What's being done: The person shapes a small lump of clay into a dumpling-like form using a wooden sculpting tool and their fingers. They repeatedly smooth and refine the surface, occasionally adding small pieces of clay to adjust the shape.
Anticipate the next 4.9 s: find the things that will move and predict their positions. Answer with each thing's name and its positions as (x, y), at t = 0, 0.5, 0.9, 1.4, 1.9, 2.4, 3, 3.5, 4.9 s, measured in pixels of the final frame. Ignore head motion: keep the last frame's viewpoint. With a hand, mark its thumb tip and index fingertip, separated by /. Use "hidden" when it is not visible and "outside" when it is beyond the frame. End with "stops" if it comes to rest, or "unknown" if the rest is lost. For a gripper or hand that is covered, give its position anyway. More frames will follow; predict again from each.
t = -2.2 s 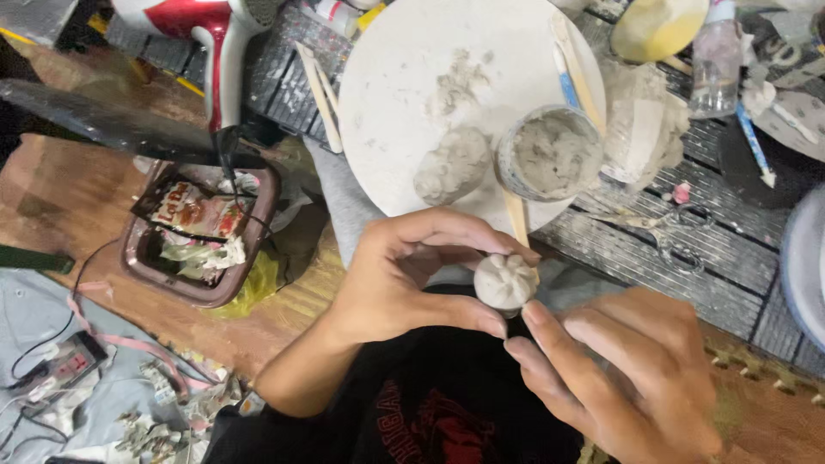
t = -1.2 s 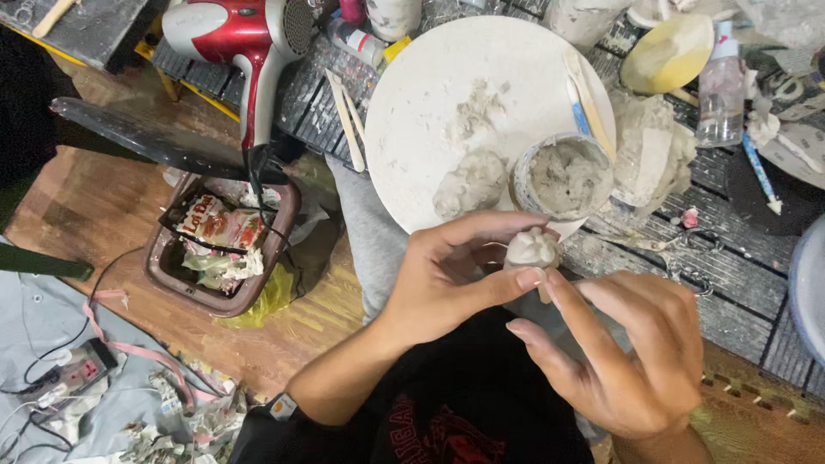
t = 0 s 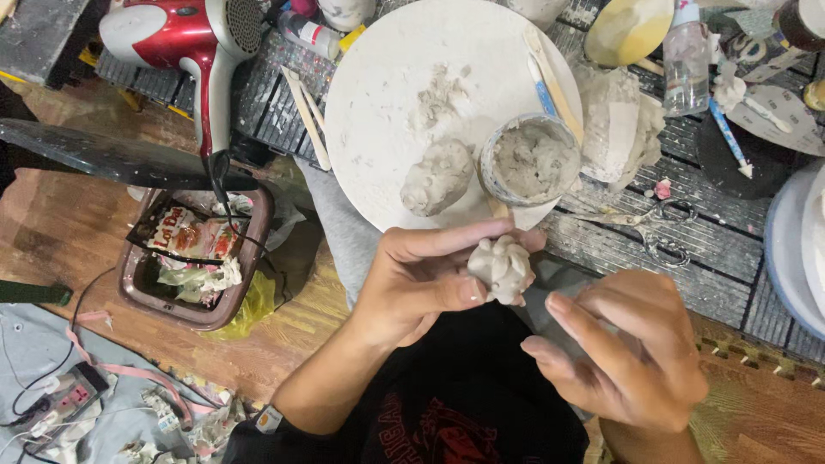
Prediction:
small gray sculpted clay figure: (500, 268) (501, 273) (485, 254) (486, 238) (503, 273) (506, 280) (507, 284) (512, 280) (605, 296)
wooden sculpting knife: (500, 211) (500, 211) (500, 211) (542, 267) (682, 361) (668, 349) (665, 356) (705, 365) (766, 405)
left hand: (479, 287)/(501, 228) (480, 291)/(505, 233) (470, 265)/(489, 216) (473, 264)/(485, 202) (494, 321)/(499, 253) (501, 335)/(507, 261) (500, 331)/(506, 265) (506, 313)/(513, 263) (591, 307)/(622, 274)
right hand: (528, 344)/(560, 304) (565, 266)/(574, 253) (526, 277)/(505, 251) (528, 278)/(539, 271) (765, 385)/(728, 364) (729, 368)/(710, 350) (708, 369)/(695, 358) (765, 377)/(723, 358) (719, 396)/(706, 385)

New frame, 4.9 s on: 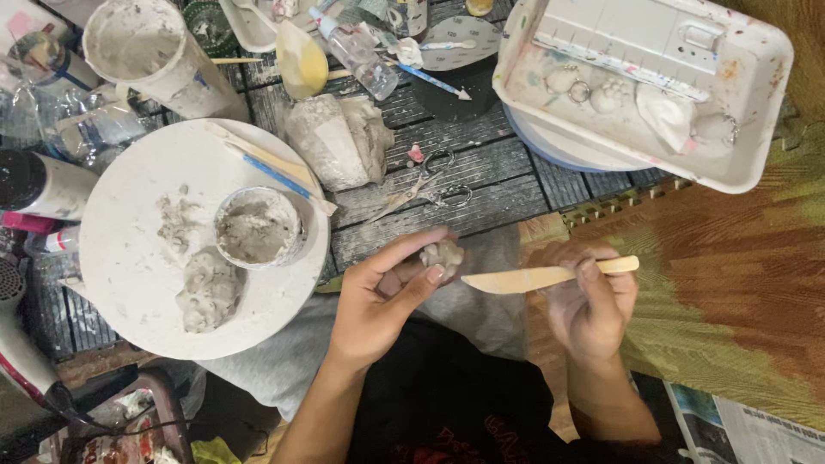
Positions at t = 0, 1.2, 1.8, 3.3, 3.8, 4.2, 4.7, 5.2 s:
small gray sculpted clay figure: (442, 258) (383, 290) (383, 296) (320, 317) (254, 328) (259, 326) (308, 318) (331, 328)
wooden sculpting knife: (552, 275) (486, 323) (480, 327) (405, 318) (325, 323) (307, 326) (367, 319) (438, 301)
left hand: (438, 274)/(443, 232) (402, 319)/(364, 265) (404, 326)/(365, 271) (341, 344)/(295, 295) (273, 347)/(221, 310) (272, 342)/(239, 310) (325, 346)/(290, 301) (355, 365)/(314, 319)
right hand: (590, 263)/(574, 262) (552, 326)/(543, 300) (550, 333)/(543, 308) (495, 298)/(487, 272) (433, 294)/(419, 272) (428, 300)/(415, 279) (485, 285)/(463, 270) (524, 268)/(502, 266)

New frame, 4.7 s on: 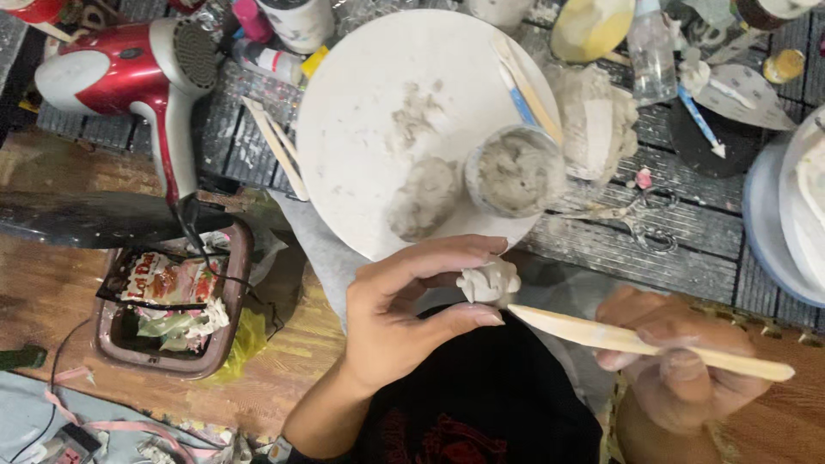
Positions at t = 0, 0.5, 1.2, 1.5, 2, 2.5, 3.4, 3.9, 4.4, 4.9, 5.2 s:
small gray sculpted clay figure: (489, 282) (527, 310) (538, 357) (546, 382) (551, 364) (553, 374) (550, 375) (581, 367) (569, 355) (560, 352) (558, 354)
wooden sculpting knife: (647, 343) (663, 352) (686, 302) (616, 337) (642, 329) (638, 342) (634, 341) (682, 337) (662, 330) (647, 325) (647, 324)
small yellow tool with black end: (314, 61) (314, 61) (314, 61) (314, 61) hidden hidden (225, 51) (442, 214) (344, 122) (337, 92) (343, 94)
left hand: (489, 318)/(482, 257) (528, 356)/(523, 294) (518, 388)/(551, 233) (528, 417)/(567, 236) (302, 80)/(313, 45) (323, 80)/(319, 50) (241, 68)/(208, 46) (440, 235)/(430, 203) (344, 142)/(321, 114) (342, 111)/(319, 107) (346, 118)/(327, 110)
right hand: (688, 354)/(657, 323) (706, 353)/(669, 334) (551, 419)/(629, 341) (530, 389)/(598, 387) (551, 370)/(617, 369) (551, 387)/(620, 406) (553, 385)/(615, 395) (579, 374)/(653, 363) (574, 372)/(621, 375) (560, 370)/(615, 385) (562, 366)/(628, 349)

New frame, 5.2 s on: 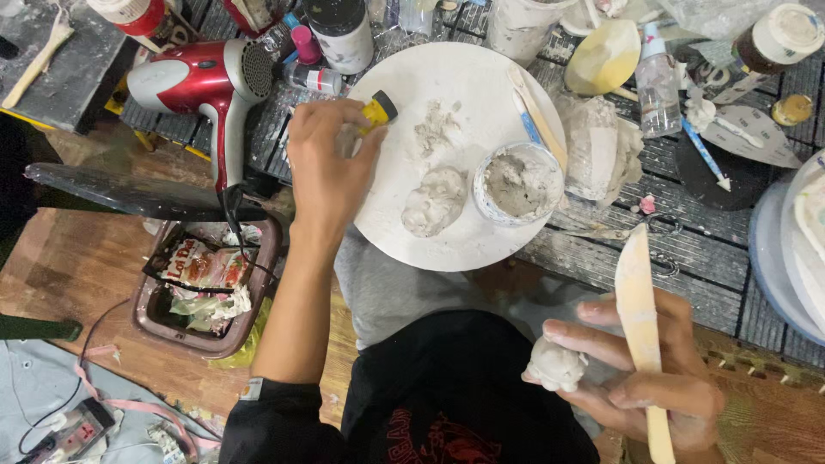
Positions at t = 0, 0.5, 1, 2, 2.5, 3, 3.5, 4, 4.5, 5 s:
small gray sculpted clay figure: (556, 365) (558, 373) (571, 383) (556, 344) (533, 340) (532, 327) (539, 324) (548, 351) (549, 363) (537, 354)
wooden sculpting knife: (643, 342) (645, 349) (664, 354) (644, 320) (744, 371) (688, 376) (685, 387) (685, 398) (687, 408) (695, 437)
small yellow tool with black end: (375, 112) (437, 235) hidden hidden hidden hidden hidden hidden hidden hidden
left hand: (376, 133)/(360, 125) (421, 256)/(424, 237) (41, 42)/(29, 29) (542, 384)/(555, 287) (520, 375)/(536, 298) (529, 362)/(540, 298) (521, 350)/(534, 290) (530, 381)/(542, 321) (533, 397)/(535, 348) (545, 394)/(523, 330)
right hand: (558, 376)/(624, 365) (557, 386)/(622, 381) (556, 389)/(632, 376) (549, 351)/(624, 351) (663, 442)/(694, 408) (743, 400)/(707, 374) (716, 402)/(702, 374) (711, 412)/(686, 391) (708, 415)/(701, 394) outside/(717, 419)

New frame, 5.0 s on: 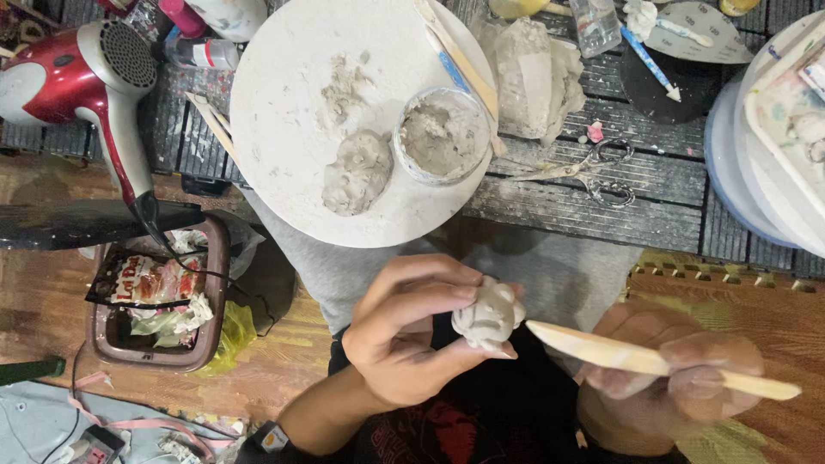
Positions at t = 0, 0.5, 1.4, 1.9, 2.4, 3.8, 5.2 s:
small gray sculpted clay figure: (489, 313) (494, 325) (484, 188) (494, 202) (506, 226) (487, 218) (497, 211)
wooden sculpting knife: (660, 362) (637, 359) (648, 279) (657, 256) (661, 265) (654, 308) (615, 267)
left hand: (502, 351)/(469, 292) (503, 360)/(475, 306) (477, 210)/(461, 134) (467, 224)/(481, 162) (476, 247)/(494, 191) (501, 255)/(453, 205) (500, 243)/(465, 199)
right hand: (715, 381)/(680, 342) (693, 363)/(646, 341) (673, 315)/(661, 281) (686, 280)/(670, 254) (686, 286)/(669, 262) (661, 338)/(674, 322) (635, 294)/(635, 271)

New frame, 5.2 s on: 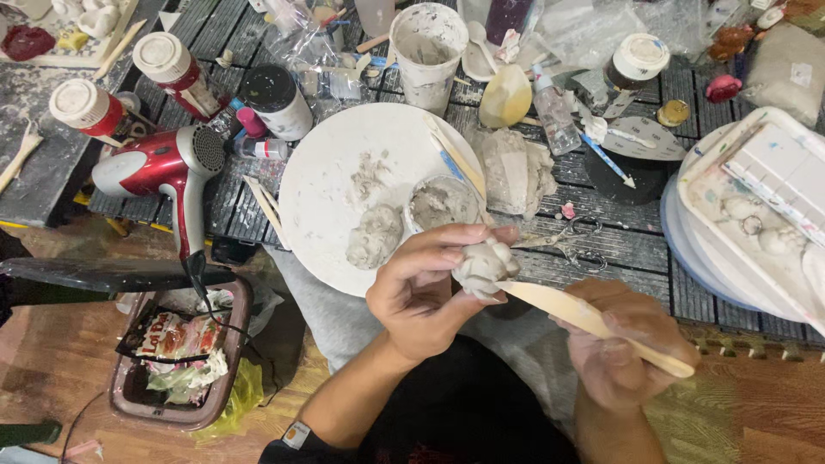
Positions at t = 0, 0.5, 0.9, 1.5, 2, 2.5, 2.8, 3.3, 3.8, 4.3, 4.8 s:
small gray sculpted clay figure: (486, 268) (488, 263) (493, 268) (530, 348) (549, 412) (557, 438) (559, 440) (553, 441) outside outside (563, 426)
wooden sculpting knife: (593, 322) (622, 303) (617, 302) (718, 403) (751, 443) (747, 446) (755, 448) (753, 453) outside outside outside
left hand: (490, 296)/(459, 257) (483, 292)/(466, 243) (490, 297)/(476, 248) (501, 374)/(510, 315) (512, 434)/(541, 375) (522, 462)/(560, 400) (519, 463)/(560, 400) outside/(560, 396) outside/(580, 422) outside/(579, 439) (530, 463)/(574, 388)
right hand: (613, 347)/(610, 325) (655, 326)/(629, 301) (651, 321)/(630, 295) (763, 438)/(750, 401) (806, 456)/(783, 429) (810, 457)/(776, 443) outside/(785, 445) outside/(786, 450) outside outside outside

